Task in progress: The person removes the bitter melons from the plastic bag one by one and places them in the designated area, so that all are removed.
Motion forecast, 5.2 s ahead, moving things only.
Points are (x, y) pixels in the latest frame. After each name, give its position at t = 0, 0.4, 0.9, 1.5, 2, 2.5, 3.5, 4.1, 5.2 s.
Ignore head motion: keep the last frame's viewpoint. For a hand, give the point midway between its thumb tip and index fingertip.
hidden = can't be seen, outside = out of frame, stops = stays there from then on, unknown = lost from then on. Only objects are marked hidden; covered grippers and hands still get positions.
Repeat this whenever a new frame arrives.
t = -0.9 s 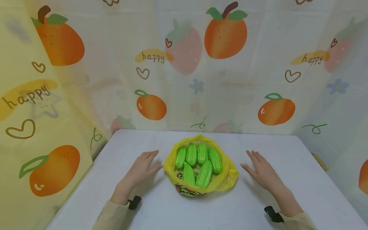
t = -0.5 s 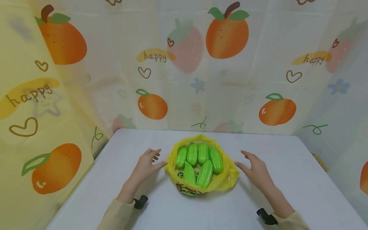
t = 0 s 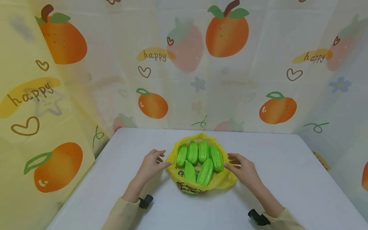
green bitter melon: (205, 172) (205, 172) (205, 172) (205, 172) (206, 172) (205, 172) (204, 169) (208, 166) (225, 154)
right hand: (222, 159) (215, 162) (211, 167) (207, 172) (205, 172) (203, 172) (204, 169) (208, 163) (224, 153)

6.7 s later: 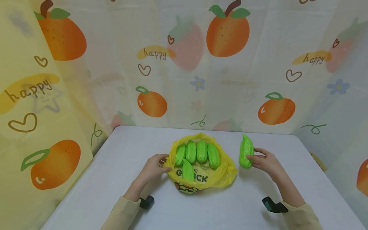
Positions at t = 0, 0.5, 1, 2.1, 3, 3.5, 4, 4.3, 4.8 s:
green bitter melon: (246, 152) (250, 154) (251, 156) (249, 159) (248, 159) (243, 159) (243, 159) (244, 159) (246, 159)
right hand: (245, 152) (250, 153) (250, 154) (249, 157) (248, 157) (247, 159) (245, 160) (246, 160) (248, 160)

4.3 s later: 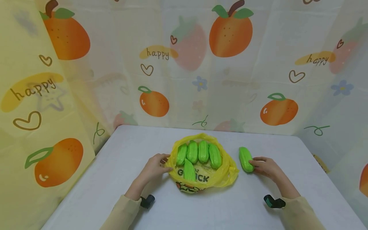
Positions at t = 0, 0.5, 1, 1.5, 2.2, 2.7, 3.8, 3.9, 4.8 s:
right hand: (248, 160) (249, 161) (252, 156) (244, 149) (227, 145) (217, 145) (215, 150) (214, 151) (212, 154)

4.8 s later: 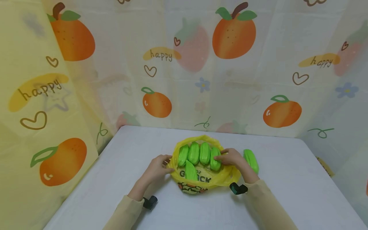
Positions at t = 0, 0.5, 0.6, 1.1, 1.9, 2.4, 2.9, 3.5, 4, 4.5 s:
green bitter melon: (215, 158) (215, 159) (215, 159) (214, 159) (216, 158) (220, 154) (225, 152) (232, 151) (240, 151) (249, 152)
right hand: (215, 155) (214, 156) (214, 156) (214, 157) (215, 154) (218, 153) (224, 150) (231, 149) (239, 149) (247, 150)

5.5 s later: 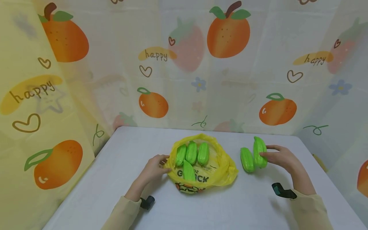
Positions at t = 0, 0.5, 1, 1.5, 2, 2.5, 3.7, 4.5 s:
green bitter melon: (260, 153) (265, 156) (265, 158) (263, 160) (262, 160) stops
right hand: (259, 150) (264, 153) (264, 156) (262, 157) (262, 157) stops

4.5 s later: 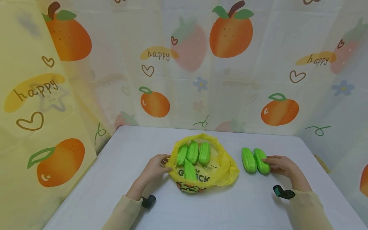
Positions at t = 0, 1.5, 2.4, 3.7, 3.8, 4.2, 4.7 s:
right hand: (261, 159) (261, 149) (231, 146) (194, 165) (193, 167) (190, 172) (189, 174)

